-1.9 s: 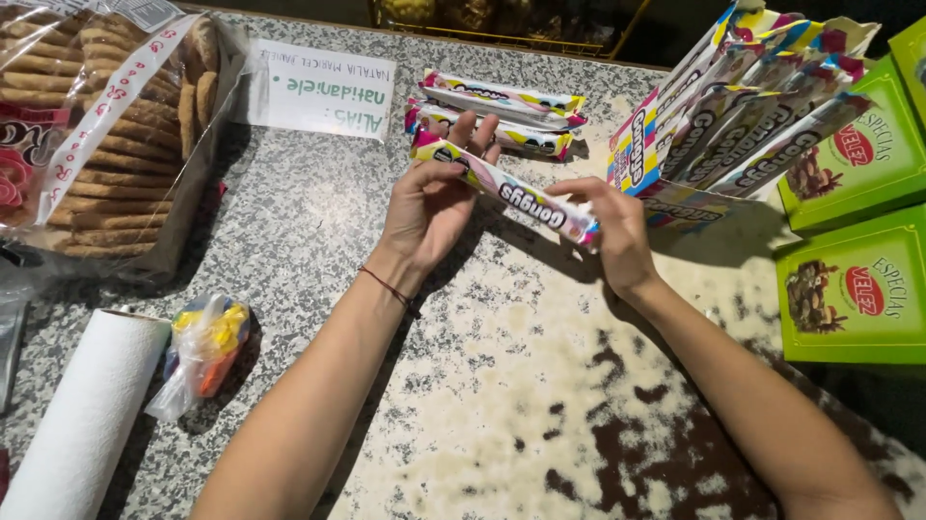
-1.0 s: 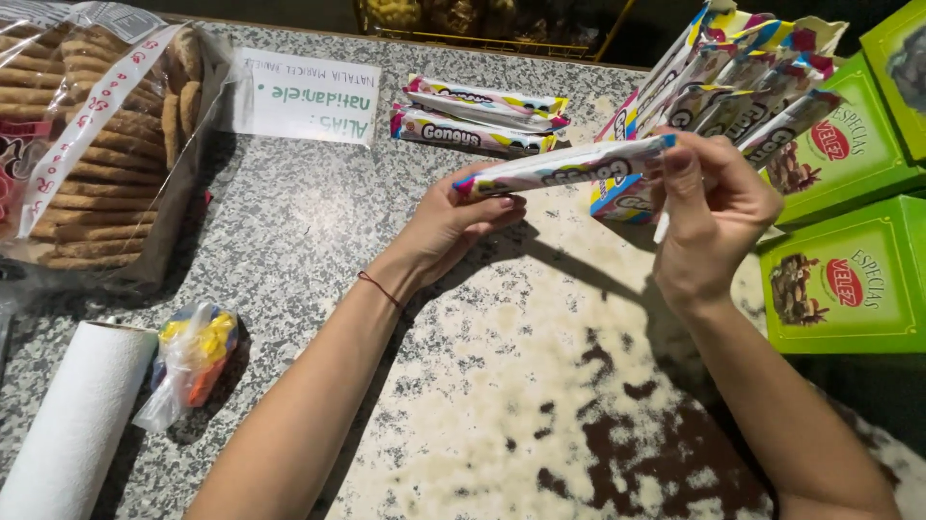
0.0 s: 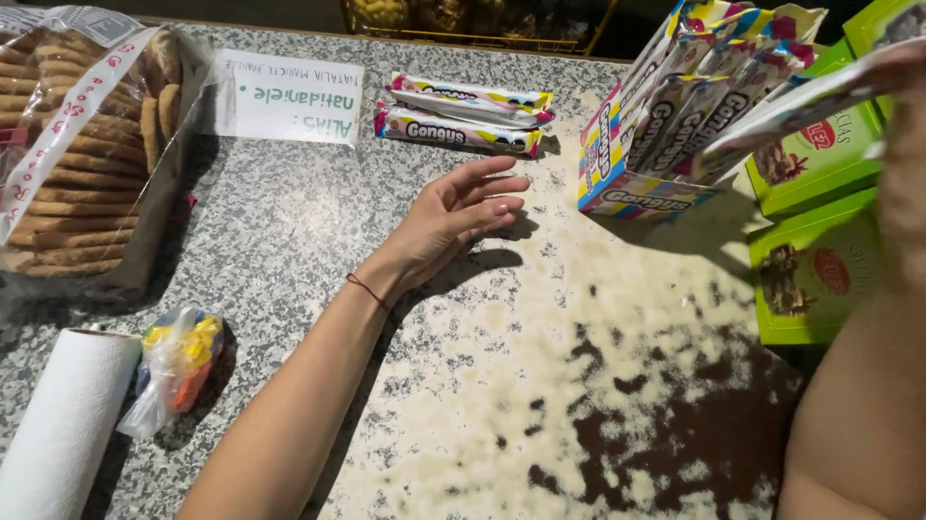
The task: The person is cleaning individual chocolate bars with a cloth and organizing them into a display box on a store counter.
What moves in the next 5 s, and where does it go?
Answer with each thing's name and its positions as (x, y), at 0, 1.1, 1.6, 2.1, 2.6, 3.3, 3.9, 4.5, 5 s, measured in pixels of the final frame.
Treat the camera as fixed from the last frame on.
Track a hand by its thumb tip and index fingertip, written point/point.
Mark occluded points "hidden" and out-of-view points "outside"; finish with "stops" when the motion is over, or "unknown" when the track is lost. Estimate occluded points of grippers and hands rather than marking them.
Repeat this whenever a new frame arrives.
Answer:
Gongys candy bar: (464, 108) (464, 108) (464, 108) (474, 97) (431, 129) (451, 150) (446, 150) (479, 155) (492, 175)
small white wiping cloth: hidden (795, 115) (641, 142) (550, 158) (534, 238) (455, 255) (476, 265) (466, 247) (495, 198)
left hand: (502, 213)/(513, 166) (497, 193)/(510, 167) (421, 135)/(446, 166) (468, 152)/(480, 148) (447, 144)/(477, 149) (442, 152)/(486, 151) (437, 151)/(475, 134) (457, 156)/(481, 136) (438, 141)/(513, 153)

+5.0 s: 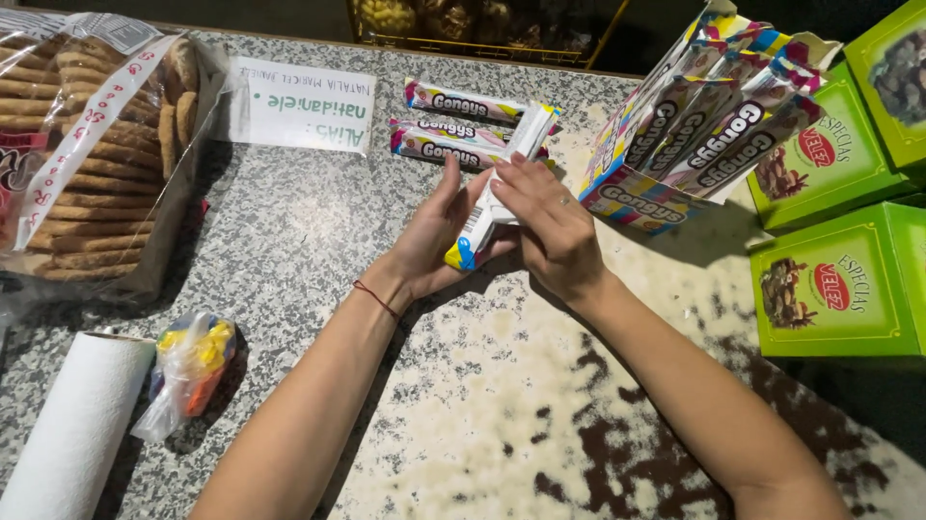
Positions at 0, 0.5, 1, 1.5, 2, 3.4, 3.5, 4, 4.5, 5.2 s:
Gongys candy bar: (499, 186) (476, 215) (476, 237) (481, 241) (480, 245) (470, 135) (434, 128) (433, 133) (438, 140) (479, 130)
small white wiping cloth: (502, 209) (481, 254) (491, 239) (509, 210) (512, 207) (510, 228) (513, 204) (481, 262) (498, 248) hidden
left hand: (448, 152)/(520, 164) (431, 146)/(505, 153) (443, 156)/(498, 161) (479, 165)/(519, 160) (519, 231)/(514, 161) (487, 177)/(510, 168) (466, 168)/(487, 165) (474, 176)/(478, 162) (479, 174)/(485, 159) (443, 155)/(514, 171)
right hand: (504, 214)/(486, 188) (490, 247)/(459, 236) (497, 229)/(470, 218) (516, 211)/(494, 182) (540, 201)/(498, 173) (494, 209)/(483, 200) (507, 201)/(501, 184) (476, 252)/(467, 246) (500, 233)/(483, 235) (486, 240)/(465, 229)

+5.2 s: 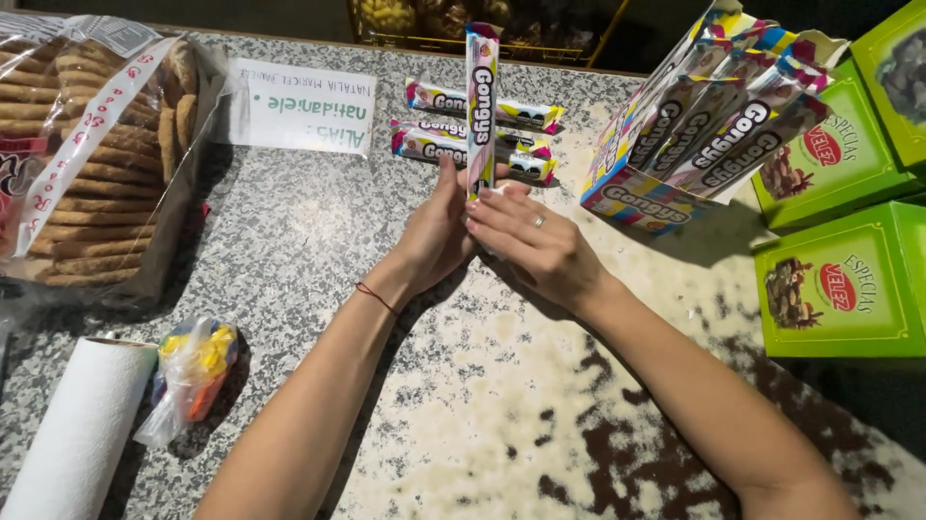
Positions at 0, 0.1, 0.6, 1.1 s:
Gongys candy bar: (480, 127) (483, 134) (494, 142) (507, 176)
left hand: (444, 153)/(515, 169) (449, 153)/(515, 168) (474, 178)/(489, 151) (513, 216)/(512, 163)
right hand: (487, 238)/(467, 227) (490, 233)/(471, 217) (509, 222)/(485, 204) (532, 208)/(496, 191)

